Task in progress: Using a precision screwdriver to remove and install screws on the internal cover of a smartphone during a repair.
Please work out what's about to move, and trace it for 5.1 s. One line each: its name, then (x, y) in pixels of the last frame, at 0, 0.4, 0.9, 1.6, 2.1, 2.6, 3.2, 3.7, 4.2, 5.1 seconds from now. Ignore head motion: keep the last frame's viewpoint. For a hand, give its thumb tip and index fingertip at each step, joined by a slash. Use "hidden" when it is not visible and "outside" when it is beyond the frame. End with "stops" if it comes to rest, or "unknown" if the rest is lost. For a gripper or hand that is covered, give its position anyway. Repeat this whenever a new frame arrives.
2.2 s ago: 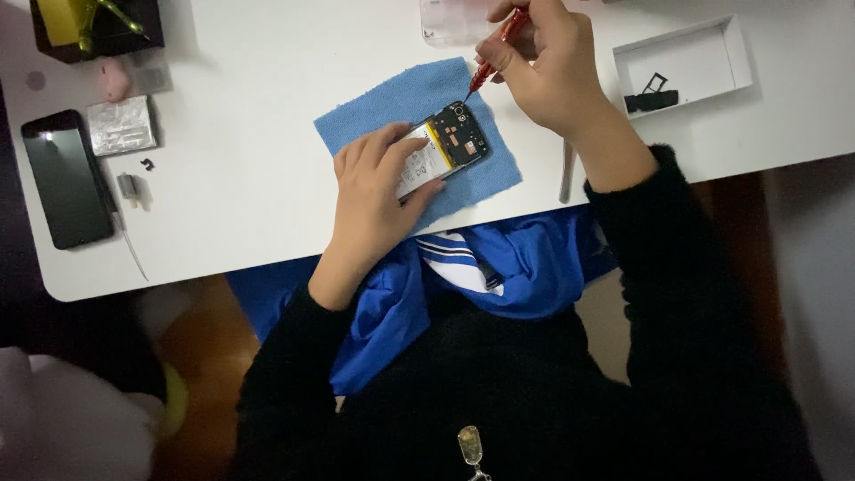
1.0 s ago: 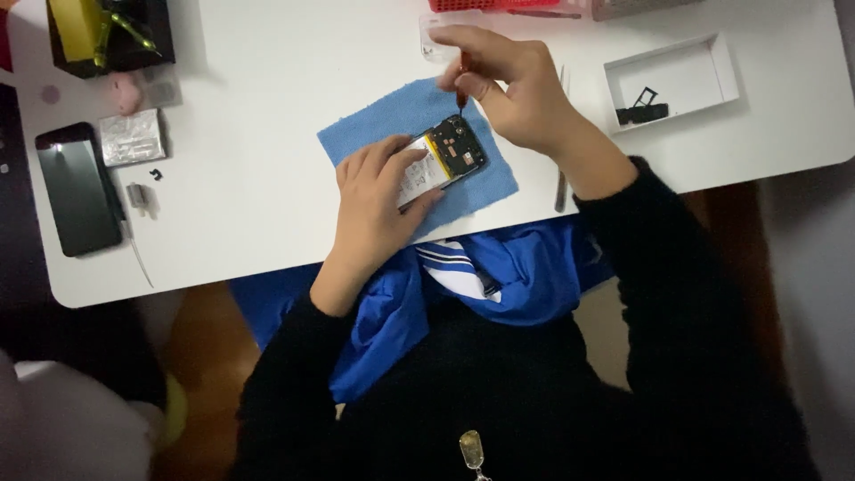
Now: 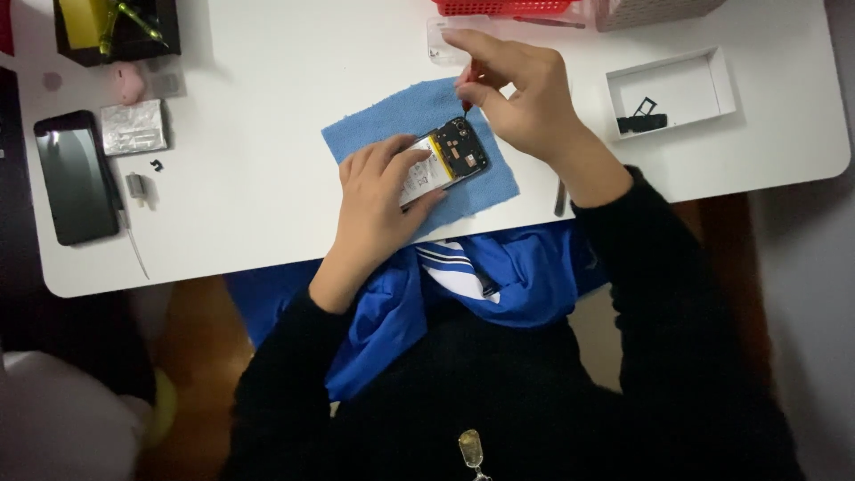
red precision screwdriver: (469, 80) (468, 76) (469, 76) (475, 79) (471, 79) (525, 55) (529, 45) (468, 20) (466, 29) (465, 88)
right hand: (456, 83)/(447, 38) (464, 83)/(450, 28) (459, 87)/(444, 35) (449, 92)/(450, 46) (456, 87)/(452, 45) (517, 31)/(533, 29) (532, 17)/(540, 5) (455, 7)/(465, 4) (451, 17)/(459, 9) (450, 80)/(472, 57)

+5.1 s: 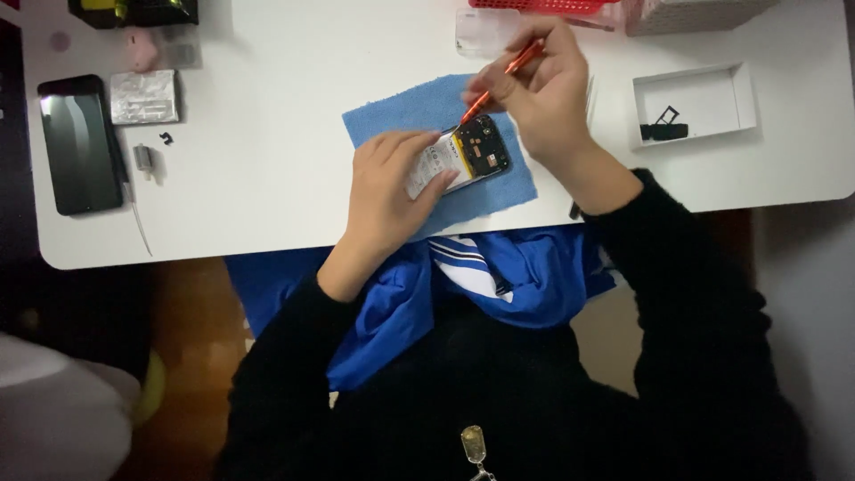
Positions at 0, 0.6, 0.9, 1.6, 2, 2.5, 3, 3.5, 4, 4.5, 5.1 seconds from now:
red precision screwdriver: (500, 81) (488, 101) (487, 103) (490, 104) (494, 100) (489, 104) (490, 106) (489, 110) (488, 113) (507, 105) (518, 122)
left hand: (453, 172)/(438, 137) (444, 165)/(437, 164) (445, 166)/(438, 167) (446, 166)/(437, 168) (447, 167)/(438, 168) (447, 169)/(439, 168) (445, 167)/(436, 171) (446, 168)/(436, 171) (446, 168)/(436, 170) (457, 181)/(439, 152) (455, 181)/(440, 150)
right hand: (485, 72)/(509, 49) (472, 91)/(496, 70) (469, 98)/(493, 73) (473, 101)/(496, 74) (476, 99)/(500, 72) (471, 105)/(496, 79) (471, 112)/(496, 85) (470, 114)/(496, 88) (470, 117)/(494, 92) (494, 100)/(519, 79) (500, 118)/(514, 99)

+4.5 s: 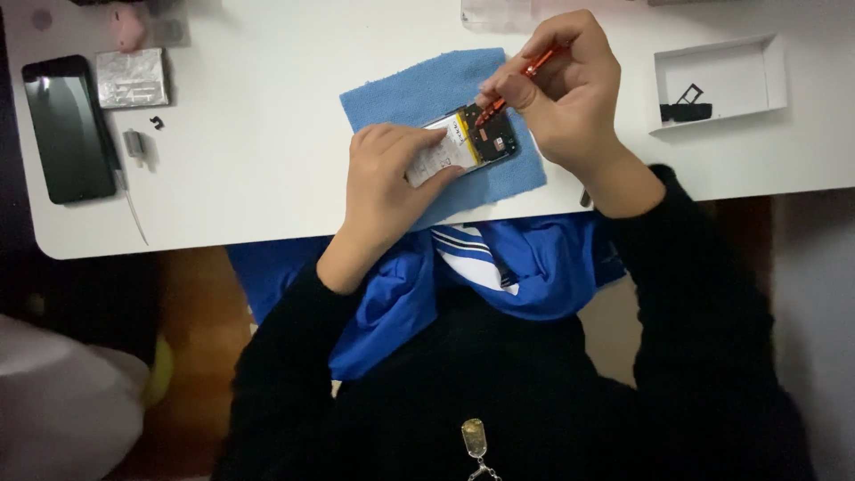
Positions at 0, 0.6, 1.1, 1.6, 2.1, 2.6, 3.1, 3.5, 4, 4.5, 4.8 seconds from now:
red precision screwdriver: (514, 86) (526, 104) (520, 107) (511, 116) (494, 127) (492, 127) (491, 127) (492, 132) (491, 135) (505, 128) (496, 131)
right hand: (499, 80)/(528, 56) (506, 99)/(522, 78) (500, 108)/(515, 82) (505, 124)/(488, 85) (479, 149)/(469, 92) (478, 149)/(456, 119) (478, 144)/(466, 95) (465, 146)/(469, 100) (455, 146)/(467, 107) (473, 131)/(485, 96) (483, 140)/(471, 108)

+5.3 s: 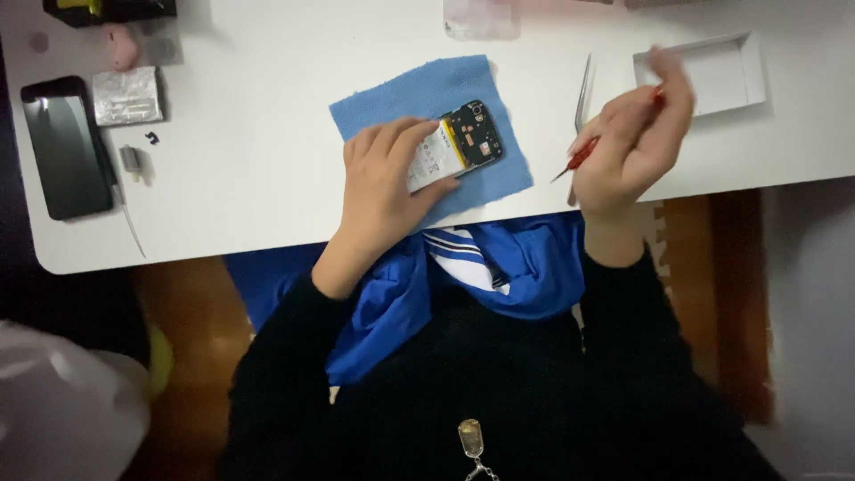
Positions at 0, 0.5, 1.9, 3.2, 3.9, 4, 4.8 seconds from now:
red precision screwdriver: (604, 136) (565, 164) (491, 106) (673, 93) (534, 110) (513, 108) (526, 100)
opened smartphone with exposed battery: (440, 147) (444, 154) (414, 153) stops
black plastic internal cover: (663, 108) (663, 108) (663, 108) (650, 124) (495, 136) (475, 138) (480, 137)
white cardboard box: (700, 77) (700, 77) (700, 77) (687, 88) stops
left hand: (450, 182)/(434, 123) (452, 185)/(434, 122) (404, 191)/(343, 119) (400, 197)/(354, 136) (395, 200)/(353, 138) (394, 201)/(354, 139) (396, 192)/(350, 136)
right hand: (646, 104)/(652, 61) (579, 160)/(558, 121) (468, 116)/(462, 100) (664, 114)/(667, 115) (498, 132)/(507, 123) (477, 131)/(485, 125) (481, 114)/(499, 112)

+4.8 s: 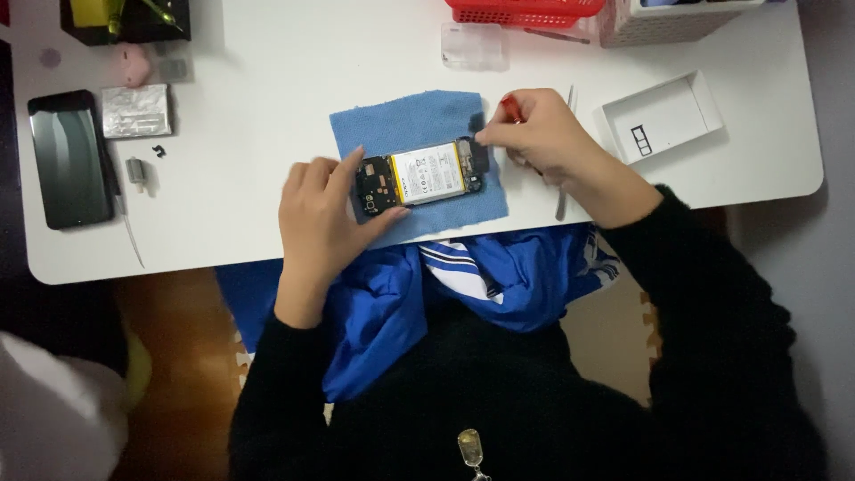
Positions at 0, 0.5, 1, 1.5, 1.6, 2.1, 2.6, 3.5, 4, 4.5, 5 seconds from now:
red precision screwdriver: (521, 126) (532, 139) (512, 165) (511, 174) (513, 173) (552, 153) (578, 88) (500, 10) (490, 19) (486, 25) (480, 31)
black plastic internal cover: (480, 158) (476, 138) (472, 172) (471, 162) stops
left hand: (401, 207)/(360, 153) (470, 149)/(464, 126) (475, 148)/(490, 126) (473, 168)/(475, 150) (473, 178)/(473, 152) (473, 187)/(471, 147) (481, 186)/(470, 153) (442, 65)/(454, 15) (442, 68)/(459, 23) (442, 65)/(461, 24) (448, 69)/(443, 34)
right hand: (480, 137)/(497, 135) (482, 130)/(489, 122) (480, 181)/(485, 176) (479, 193)/(484, 163) (480, 193)/(483, 162) (532, 151)/(516, 142) (607, 53)/(587, 38) (488, 14)/outside (476, 23)/(482, 7) (469, 30)/(468, 22) (486, 16)/(477, 12)

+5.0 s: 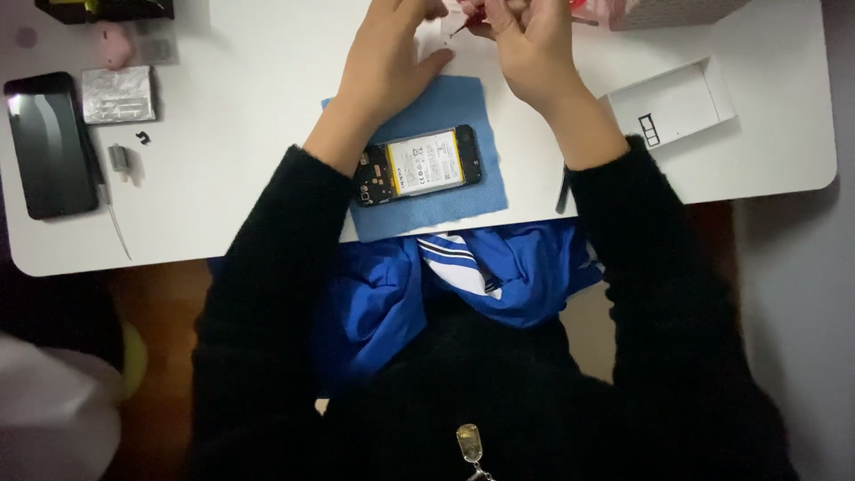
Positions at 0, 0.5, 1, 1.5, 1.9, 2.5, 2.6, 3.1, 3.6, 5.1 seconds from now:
red precision screwdriver: (480, 13) (476, 15) (490, 26) (517, 71) (518, 71) (516, 76) (516, 77) (513, 79) (510, 83) (503, 89)
left hand: (446, 53)/(440, 16) (446, 41)/(437, 41) (441, 43)/(437, 27) (477, 211)/(473, 160) stops
right hand: outside outside (501, 11)/(490, 19) (509, 69)/(525, 52) (508, 69)/(524, 53) (507, 72)/(518, 53) (507, 72)/(517, 53) (503, 75)/(497, 75) stops

